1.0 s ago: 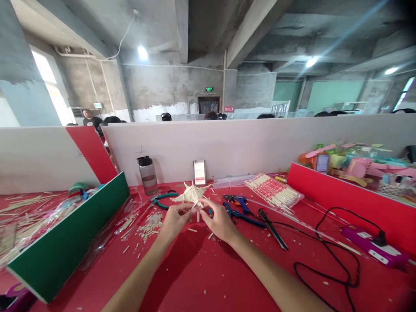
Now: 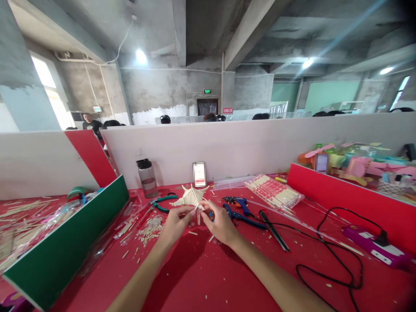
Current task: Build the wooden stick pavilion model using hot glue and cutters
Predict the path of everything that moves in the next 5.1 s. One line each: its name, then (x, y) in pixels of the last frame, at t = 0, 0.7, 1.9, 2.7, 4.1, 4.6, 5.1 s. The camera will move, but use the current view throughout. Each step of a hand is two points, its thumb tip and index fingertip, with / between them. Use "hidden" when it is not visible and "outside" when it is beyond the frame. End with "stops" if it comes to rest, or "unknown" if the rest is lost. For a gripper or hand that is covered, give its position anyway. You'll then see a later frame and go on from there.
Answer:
left hand: (198, 211)/(200, 211) (198, 211)/(200, 211) (195, 210)/(195, 212) (197, 212)/(197, 213) (183, 214)/(191, 206) stops
right hand: (203, 213)/(198, 204) (204, 213)/(198, 205) (209, 214)/(199, 205) (204, 207)/(202, 209) (199, 213)/(196, 214) stops

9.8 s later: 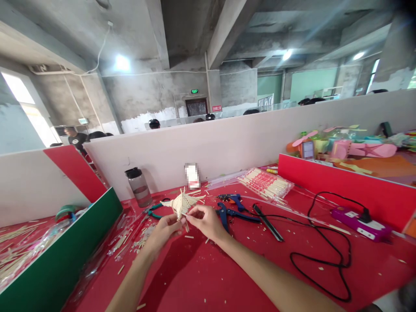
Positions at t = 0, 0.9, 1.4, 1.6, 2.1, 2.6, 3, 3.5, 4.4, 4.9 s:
light blue pen: hidden hidden hidden hidden hidden (208, 219) (208, 219) (206, 216) (200, 210) (200, 203)
right hand: (188, 216)/(188, 219) (188, 218)/(191, 218) (190, 219)/(188, 219) (188, 219)/(189, 218) (190, 217)/(190, 219) (233, 190)/(232, 190) (220, 204)/(219, 204) (204, 226)/(202, 220) (202, 216)/(202, 208) (202, 203)/(204, 203)

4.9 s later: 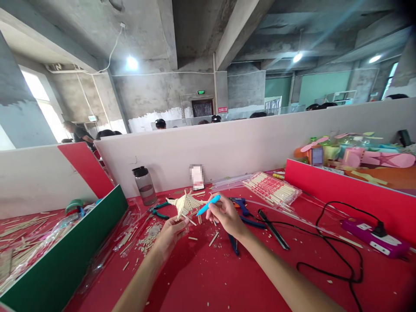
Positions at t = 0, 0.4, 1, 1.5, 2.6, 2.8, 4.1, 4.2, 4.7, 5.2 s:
light blue pen: (208, 205) (202, 211) (200, 213) (200, 213) (201, 211) (202, 210) (215, 196) (217, 193) (211, 197) (210, 199)
right hand: (208, 205)/(210, 205) (200, 211)/(199, 212) (199, 212)/(197, 213) (199, 213)/(197, 213) (201, 210)/(199, 211) (201, 210)/(200, 210) (215, 197)/(210, 195) (215, 198)/(208, 193) (210, 208)/(201, 197) (210, 212)/(200, 198)

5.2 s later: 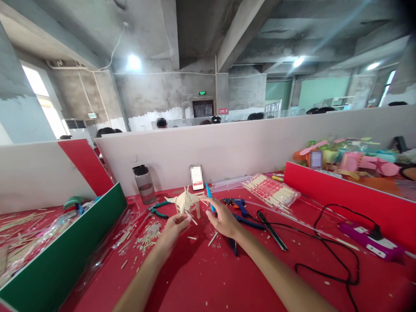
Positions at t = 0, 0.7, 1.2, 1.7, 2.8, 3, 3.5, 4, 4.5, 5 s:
short wooden stick: (191, 218) (193, 221) (195, 224) (196, 224) (196, 224) (195, 222) (197, 223) (197, 223) (196, 225) (200, 229)
light blue pen: (211, 198) (224, 190) (217, 208) (214, 206) (221, 199) (222, 208) (217, 213) (215, 214) (209, 224) (209, 226)
small translucent blue pen cap: (214, 220) (214, 220) (214, 220) (211, 220) (199, 223) (198, 221) (199, 221) (199, 220) (199, 223) (200, 226)
left hand: (193, 218)/(191, 221) (195, 220)/(192, 224) (197, 223)/(195, 226) (198, 225)/(196, 228) (199, 224)/(197, 229) (198, 223)/(196, 227) (199, 223)/(197, 228) (201, 223)/(198, 228) (200, 225)/(198, 231) (204, 229)/(201, 235)
right hand: (209, 212)/(200, 198) (218, 200)/(215, 193) (218, 220)/(214, 213) (215, 225)/(211, 217) (222, 203)/(213, 204) (225, 202)/(216, 209) (220, 206)/(213, 213) (216, 208)/(210, 216) (209, 223)/(206, 226) (207, 229)/(197, 222)

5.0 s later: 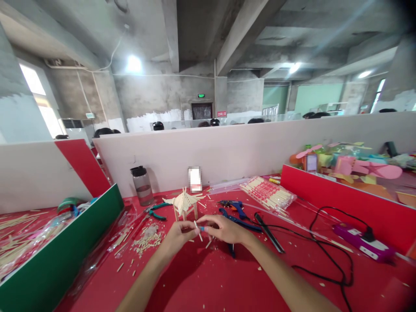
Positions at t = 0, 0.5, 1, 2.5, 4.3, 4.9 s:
short wooden stick: (198, 231) (198, 230) (197, 228) (194, 223) (203, 225) (199, 220)
light blue pen: (207, 228) (207, 227) (220, 210) (218, 234) stops
small translucent blue pen cap: (199, 228) (199, 227) (217, 200) hidden (212, 221) (212, 221)
left hand: (202, 231)/(199, 237) (202, 230)/(199, 236) (201, 228)/(198, 232) (198, 223)/(196, 228) (196, 234)/(198, 240) (194, 228)/(196, 233)
right hand: (206, 231)/(196, 224) (204, 227)/(198, 225) (218, 200)/(212, 196) (198, 229)/(199, 223) (211, 214)/(208, 215) (221, 228)/(232, 217)

